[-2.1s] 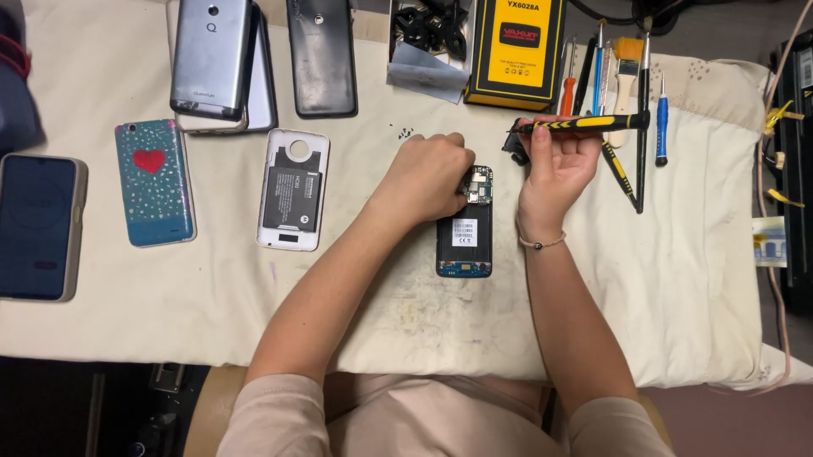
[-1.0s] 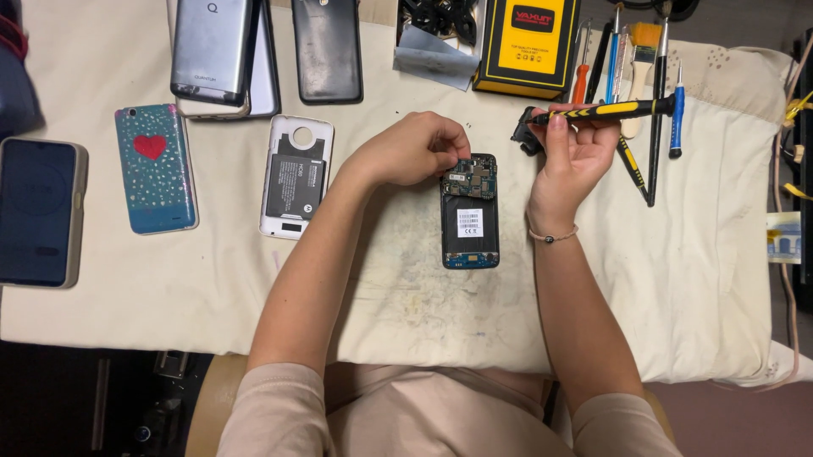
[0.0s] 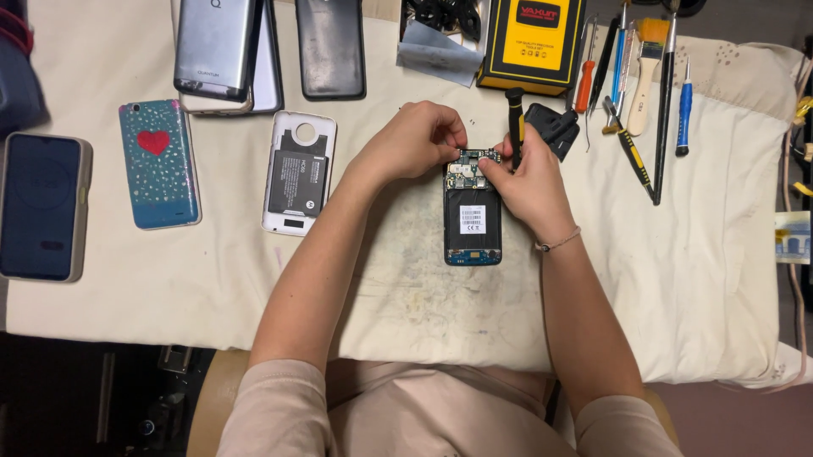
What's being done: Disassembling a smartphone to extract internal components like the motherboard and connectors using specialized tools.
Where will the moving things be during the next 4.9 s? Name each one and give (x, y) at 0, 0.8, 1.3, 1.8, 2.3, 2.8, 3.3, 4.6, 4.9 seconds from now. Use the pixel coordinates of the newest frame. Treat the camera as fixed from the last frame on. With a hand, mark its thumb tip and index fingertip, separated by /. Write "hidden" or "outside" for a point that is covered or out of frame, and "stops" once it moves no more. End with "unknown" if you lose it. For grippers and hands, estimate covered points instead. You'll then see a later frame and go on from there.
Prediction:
black and yellow screwdriver: (516, 131) (575, 214) (566, 219) stops
black and yellow double-ended metal spudger: (634, 156) (634, 156) (666, 130) (534, 152) (522, 161) (515, 162) stops
left hand: (453, 156)/(461, 146) (452, 181)/(450, 167) (449, 191)/(448, 180) (449, 186)/(448, 181) (450, 186)/(454, 168) stops
right hand: (486, 164)/(507, 156) (590, 196)/(607, 205) (667, 148)/(692, 113) (532, 155)/(531, 143) (502, 150)/(522, 152) (495, 152)/(512, 153) (495, 155)/(514, 158) (506, 158)/(518, 161) (504, 158)/(516, 159)

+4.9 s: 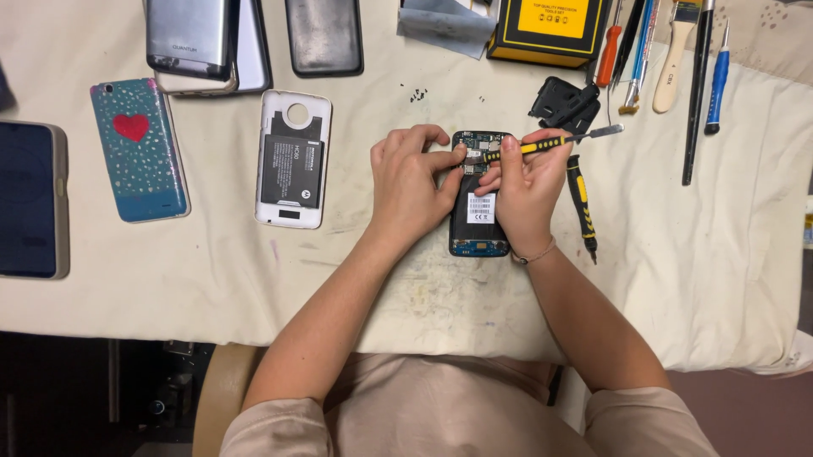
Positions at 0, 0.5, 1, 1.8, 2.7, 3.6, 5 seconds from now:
left hand: (457, 175)/(463, 155) (459, 177)/(462, 154) (460, 176)/(462, 153) (458, 181)/(463, 147) (468, 184)/(467, 145) (469, 229)/(467, 147) (466, 185)/(467, 152)
right hand: (516, 141)/(528, 142) (513, 143)/(527, 143) (515, 141)/(526, 143) (538, 152)/(524, 121) (505, 165)/(489, 168) (488, 182)/(476, 178) (486, 189)/(470, 172)

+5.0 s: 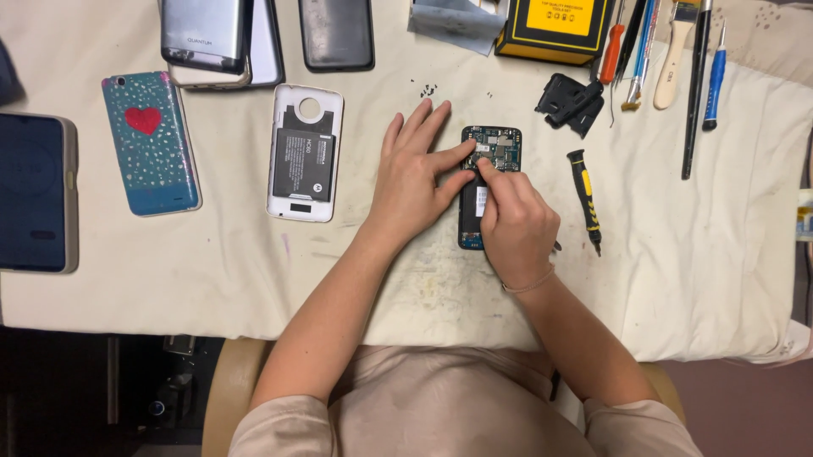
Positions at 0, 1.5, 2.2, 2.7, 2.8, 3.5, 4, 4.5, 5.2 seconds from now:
green phone motherboard: (492, 149) (488, 146) (491, 169) (491, 184) (490, 183) (484, 186) stops
black and yellow double-ended metal spudger: hidden hidden (532, 136) (532, 136) (532, 136) (565, 149) (534, 179) (523, 205) (518, 209)
left hand: (473, 178)/(474, 145) (455, 166)/(449, 162) (457, 165)/(449, 163) (468, 176)/(453, 158) (480, 195)/(454, 154) (472, 194)/(445, 116) stops
right hand: (493, 181)/(478, 165) (481, 164)/(487, 126) (499, 177)/(492, 164) (498, 210)/(496, 197) (519, 190)/(520, 173) (569, 170)/(572, 177) (529, 174)/(523, 164) (499, 195)/(503, 189) (487, 197)/(495, 189)

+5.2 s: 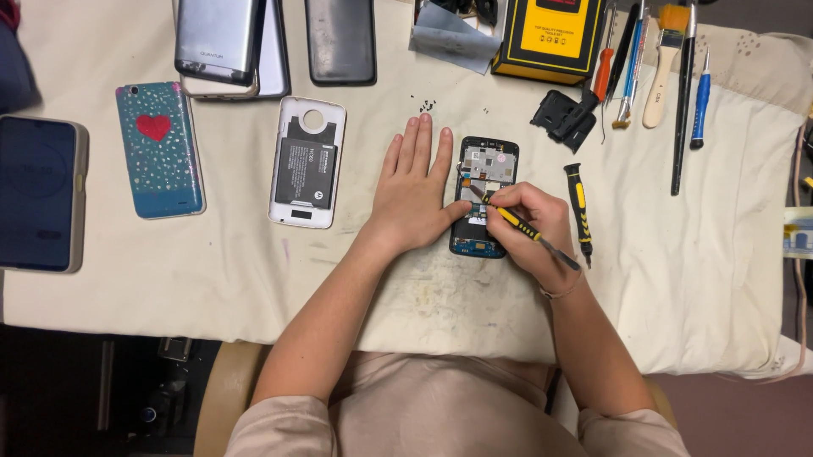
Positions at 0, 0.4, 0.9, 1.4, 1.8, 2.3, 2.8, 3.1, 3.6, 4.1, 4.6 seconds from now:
opened black smartphone chassis: (484, 197) (484, 197) (484, 197) (484, 197) (484, 197) (484, 197) (484, 197) (484, 197) (493, 186) (442, 143) (426, 137)
green phone motherboard: (481, 198) (481, 198) (481, 198) (481, 198) (485, 200) (504, 186) (397, 164) (406, 172) (383, 163) stops
black and yellow double-ended metal spudger: (514, 221) (518, 217) (521, 214) (546, 210) (524, 212) (567, 204) (598, 195) (587, 211) (527, 257) (511, 239) (542, 240)
left hand: (472, 202)/(447, 132) (472, 202)/(447, 130) (472, 204)/(447, 132) (467, 208)/(448, 135) (459, 192)/(462, 147) (476, 191)/(478, 177) (375, 172)/(366, 164) (410, 188)/(404, 165) (449, 206)/(455, 198) (394, 126)/(467, 136) (381, 126)/(455, 123)
right hand: (485, 209)/(493, 202) (490, 209)/(496, 201) (494, 198)/(500, 197) (514, 183)/(515, 177) (483, 215)/(505, 208) (570, 187)/(542, 188) (572, 176)/(601, 170) (560, 195)/(587, 188) (490, 245)/(520, 247) (448, 235)/(488, 234) (512, 216)/(503, 203)

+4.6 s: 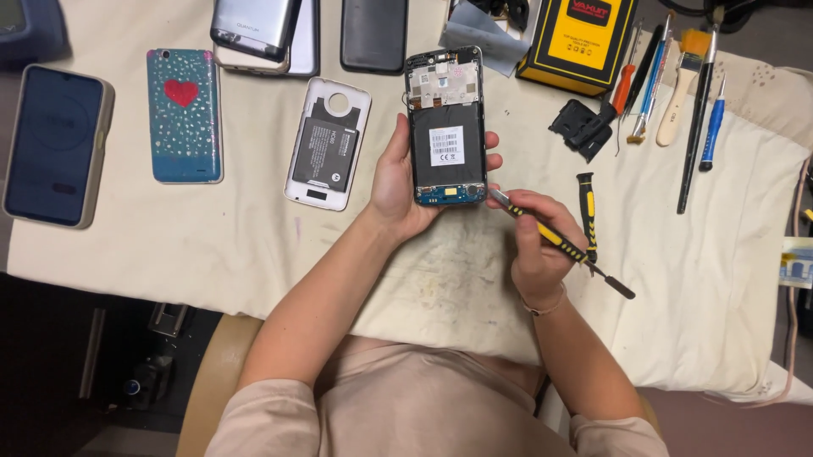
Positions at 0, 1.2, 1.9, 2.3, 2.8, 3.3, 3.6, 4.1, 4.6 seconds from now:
opened black smartphone chassis: (446, 127) (433, 130) (429, 126) (434, 132) (436, 131) (441, 138) stops
black and yellow double-ended metal spudger: (551, 236) (505, 260) (500, 265) (502, 265) (508, 269) (501, 260) (497, 260) (500, 259) (505, 257)
left hand: (404, 111)/(477, 115) (390, 127)/(468, 106) (383, 127)/(474, 108) (395, 130)/(473, 112) (393, 128)/(477, 113) (398, 146)/(486, 122) (398, 143)/(487, 121) (406, 141)/(492, 124) (407, 142)/(490, 123)
right hand: (524, 211)/(515, 199) (463, 221)/(477, 217) (466, 224)/(478, 225) (467, 224)/(480, 224) (473, 225)/(487, 230) (461, 229)/(464, 229) (455, 228)/(455, 226) (457, 229)/(458, 227) (466, 227)/(465, 225)

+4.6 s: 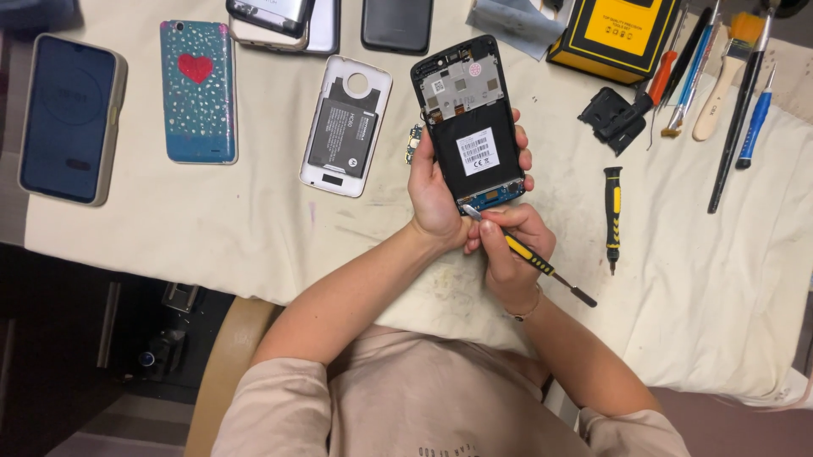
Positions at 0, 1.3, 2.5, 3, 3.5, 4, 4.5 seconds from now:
opened black smartphone chassis: (470, 124) (469, 127) (473, 116) (551, 182) (489, 220) (488, 237) (501, 213)
black and yellow double-ended metal spudger: (526, 254) (529, 253) (535, 243) (636, 207) (630, 196) (601, 203) (608, 169)
left hand: (430, 131)/(520, 113) (429, 134)/(522, 116) (429, 120)/(524, 107) (479, 145)/(511, 158) (505, 161)/(507, 163) (514, 191)/(511, 175) (525, 168)/(527, 162)
right hand: (486, 221)/(486, 219) (488, 222)/(487, 221) (488, 218)/(489, 213) (574, 172)/(644, 177) (623, 163)/(625, 141) (556, 179)/(550, 170) (559, 159)/(561, 153)

